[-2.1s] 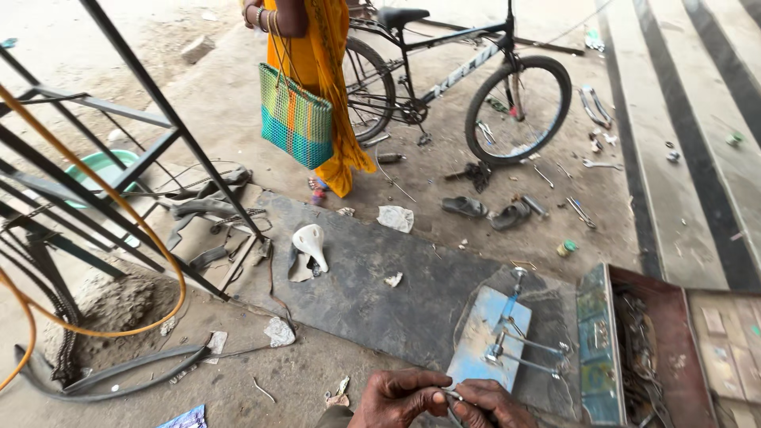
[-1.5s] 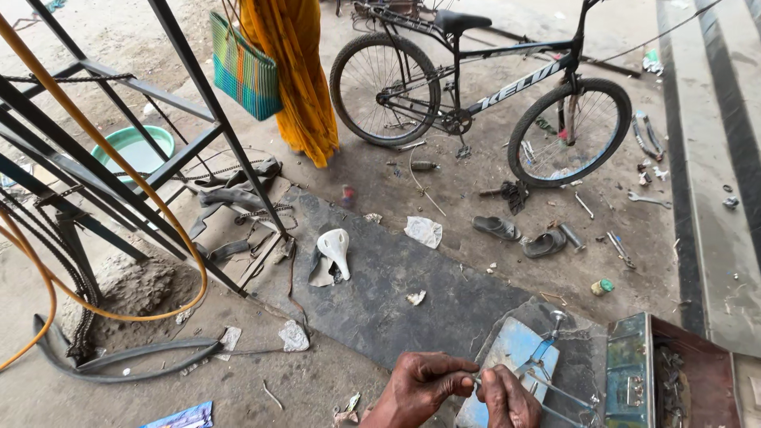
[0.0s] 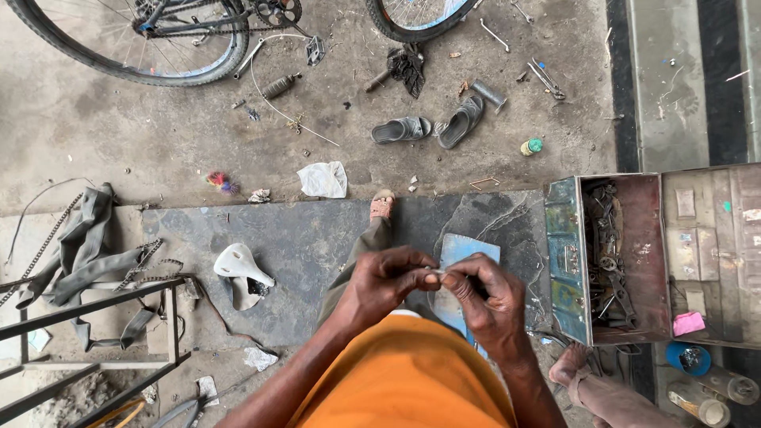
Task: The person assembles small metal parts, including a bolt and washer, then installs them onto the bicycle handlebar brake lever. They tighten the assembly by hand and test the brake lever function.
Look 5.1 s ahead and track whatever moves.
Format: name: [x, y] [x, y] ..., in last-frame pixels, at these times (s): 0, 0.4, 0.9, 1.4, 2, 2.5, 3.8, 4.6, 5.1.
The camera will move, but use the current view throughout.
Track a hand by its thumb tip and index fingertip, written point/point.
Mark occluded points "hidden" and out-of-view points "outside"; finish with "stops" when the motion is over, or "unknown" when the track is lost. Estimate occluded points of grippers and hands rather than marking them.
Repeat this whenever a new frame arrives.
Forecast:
small silver bolt: [436, 273] [480, 170] [494, 111] [500, 95] [472, 114] hidden [424, 95] [452, 46] [444, 17]
long bolt with spacers: hidden hidden hidden hidden hidden hidden [760, 322] [591, 4] outside
small metal nut: hidden hidden hidden hidden hidden hidden hidden [463, 43] [454, 11]
left hand: [430, 274]/[434, 267] [464, 168]/[471, 162] [487, 112]/[488, 104] [493, 99]/[498, 81] [464, 113]/[469, 100] [431, 110]/[437, 99] [418, 101]/[420, 97] [450, 54]/[450, 49] [444, 29]/[442, 17]
right hand: [448, 277]/[451, 276] [481, 179]/[489, 165] [515, 103]/[504, 120] [523, 92]/[511, 105] [492, 109]/[475, 135] [453, 96]/[445, 108] outside/[751, 322] [598, 19]/outside [539, 6]/outside

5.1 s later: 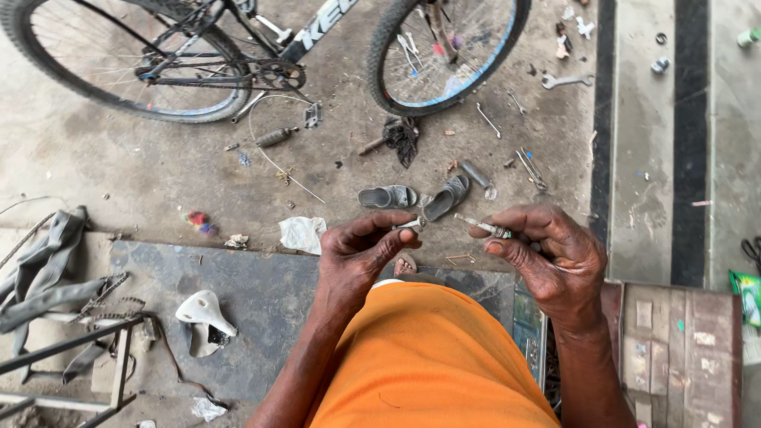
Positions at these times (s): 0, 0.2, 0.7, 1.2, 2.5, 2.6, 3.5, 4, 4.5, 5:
small silver bolt: [410, 225] [409, 218] [372, 182] [349, 185] [353, 158] [358, 157] [345, 169] [354, 170] [365, 169] [375, 170]
long bolt with spacers: [484, 226] [458, 207] [404, 183] [349, 194] [383, 159] [384, 161] hidden hidden hidden hidden
small metal nut: [421, 221] [419, 215] hidden hidden hidden hidden hidden hidden hidden [397, 172]
left hand: [408, 239]/[410, 220] [404, 233]/[407, 213] [376, 198]/[381, 190] [336, 174]/[351, 172] [334, 156]/[345, 152] [339, 157]/[349, 152] [319, 178]/[339, 155] [324, 175]/[348, 150] [337, 177]/[353, 153] [353, 180]/[365, 160]
right hand: [496, 243]/[503, 222] [479, 219]/[485, 202] [389, 188]/[393, 180] [355, 197]/[358, 183] [388, 168]/[386, 155] [389, 172]/[384, 153] [382, 192]/[383, 173] [391, 185]/[389, 176] [397, 182]/[400, 165] [408, 182]/[408, 162]

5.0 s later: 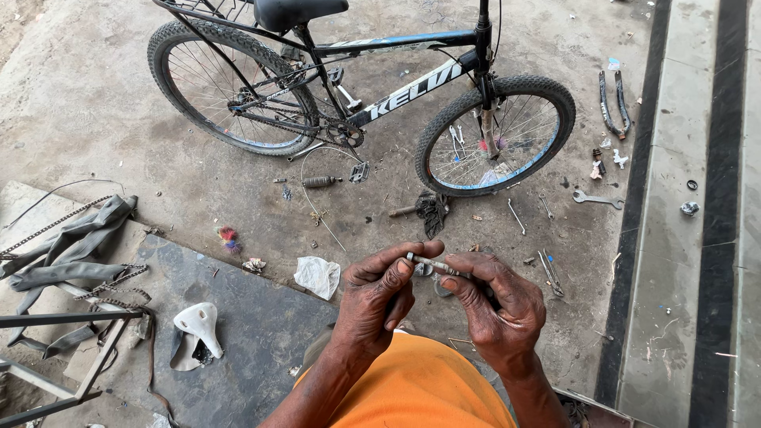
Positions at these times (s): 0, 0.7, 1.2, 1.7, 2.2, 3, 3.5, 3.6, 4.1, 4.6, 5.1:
small silver bolt: [423, 260] [427, 273] [425, 278] [423, 280] [422, 282] [434, 306] [437, 304] [439, 308] [438, 311] [425, 310] [454, 316]
long bolt with spacers: hidden hidden hidden hidden [471, 316] [480, 328] [486, 332] [486, 337] [478, 346] [470, 354] [573, 341]
small metal nut: [441, 267] [439, 277] [439, 282] [441, 287] [441, 289] [453, 316] [457, 311] [460, 318] [454, 320] [438, 320] [463, 324]
left hand: [403, 264]/[416, 249] [409, 275]/[423, 261] [406, 281]/[420, 267] [402, 282]/[417, 269] [401, 285]/[415, 271] [431, 312]/[432, 288] [433, 308]/[434, 291] [435, 311]/[436, 293] [433, 314]/[435, 295] [417, 308]/[421, 296] [444, 311]/[450, 303]
right hand: [449, 279]/[454, 263] [460, 283]/[461, 266] [454, 280]/[458, 254] [459, 289]/[455, 266] [438, 306]/[449, 280] [444, 321]/[456, 310] [448, 318]/[464, 301] [449, 322]/[467, 303] [464, 329]/[462, 316] [523, 356]/[477, 314] [464, 373]/[470, 350]

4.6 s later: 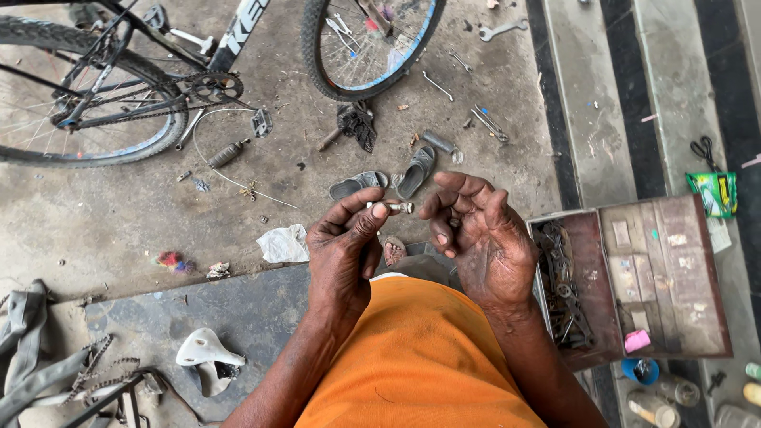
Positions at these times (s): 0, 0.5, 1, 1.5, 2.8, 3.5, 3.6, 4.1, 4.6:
small silver bolt: [390, 207] [421, 197] [555, 98] [591, 11] outside outside outside outside outside
long bolt with spacers: [455, 221] [539, 156] [589, 117] [624, 90] hidden hidden hidden hidden hidden
small metal nut: [408, 208] [433, 200] [571, 103] [600, 19] hidden hidden hidden hidden hidden
left hand: [380, 210]/[379, 196] [409, 197]/[411, 187] [554, 98]/[551, 91] [590, 7]/[587, 3] outside outside outside outside outside
right hand: [506, 192]/[443, 179] [457, 243]/[452, 219] [537, 112]/[515, 117] [614, 89]/[618, 75] [722, 29]/[720, 34] outside outside outside outside

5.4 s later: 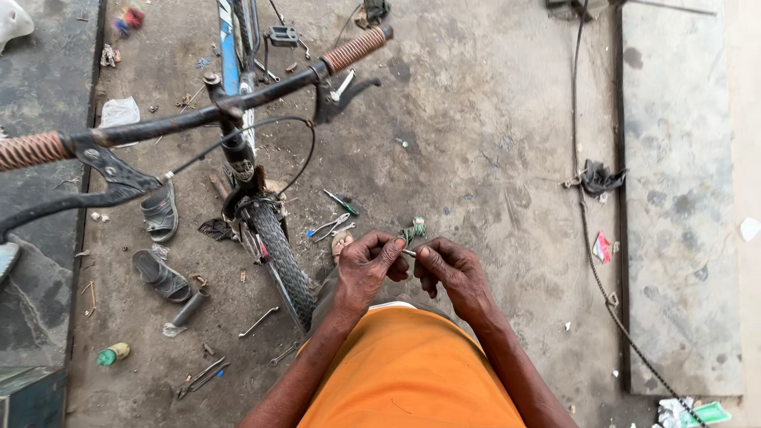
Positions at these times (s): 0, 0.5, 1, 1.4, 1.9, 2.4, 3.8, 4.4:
small silver bolt: [409, 252] [381, 188] [388, 148] [410, 138] [390, 118] [345, 80] [364, 79] hidden
black and blue bicycle: [238, 113] [238, 113] [238, 113] [238, 113] [238, 113] [251, 114] [284, 133] [277, 123]
black brake lever: [339, 100] [339, 100] [339, 100] [339, 100] [343, 110] [339, 109] [375, 103] [370, 107]
left hand: [399, 244]/[402, 249] [368, 179]/[374, 191] [342, 149]/[356, 162] [336, 139]/[335, 137] [333, 125]/[335, 143] [341, 120]/[344, 139] [385, 103]/[387, 130] [362, 116]/[371, 135]
right hand: [423, 252]/[418, 260] [394, 193]/[396, 188] [404, 157]/[406, 145] [428, 146]/[428, 138] [405, 129]/[407, 119] [357, 82]/[354, 71] [375, 77]/[363, 72] [386, 67]/[376, 58]

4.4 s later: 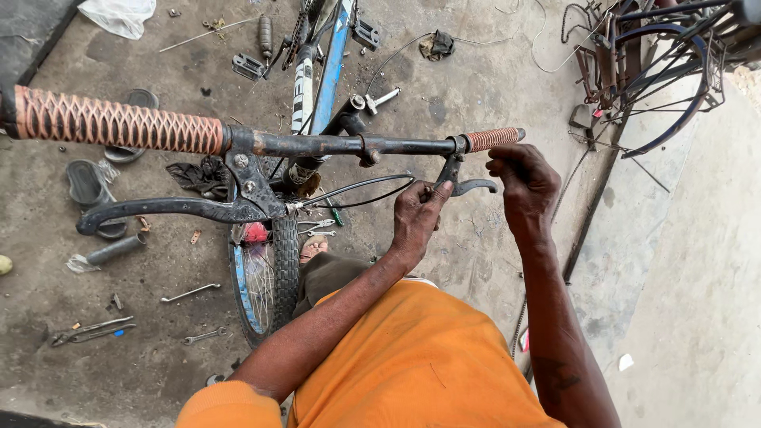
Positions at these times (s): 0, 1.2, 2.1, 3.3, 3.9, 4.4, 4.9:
black and blue bicycle: [319, 113] [279, 97] stops
black brake lever: [458, 181] [424, 183] [357, 189] hidden hidden hidden hidden
left hand: [448, 185]/[443, 202] [386, 181]/[404, 191] [349, 212]/[353, 212] [444, 158]/[438, 163] [461, 166]/[459, 172] [456, 167]/[448, 172] [429, 157]/[421, 155]
right hand: [497, 161]/[494, 150] [419, 227]/[417, 218] [543, 200]/[536, 196] [418, 102]/[414, 104] [374, 92]/[376, 89] [370, 102]/[370, 89] [440, 157]/[441, 156]

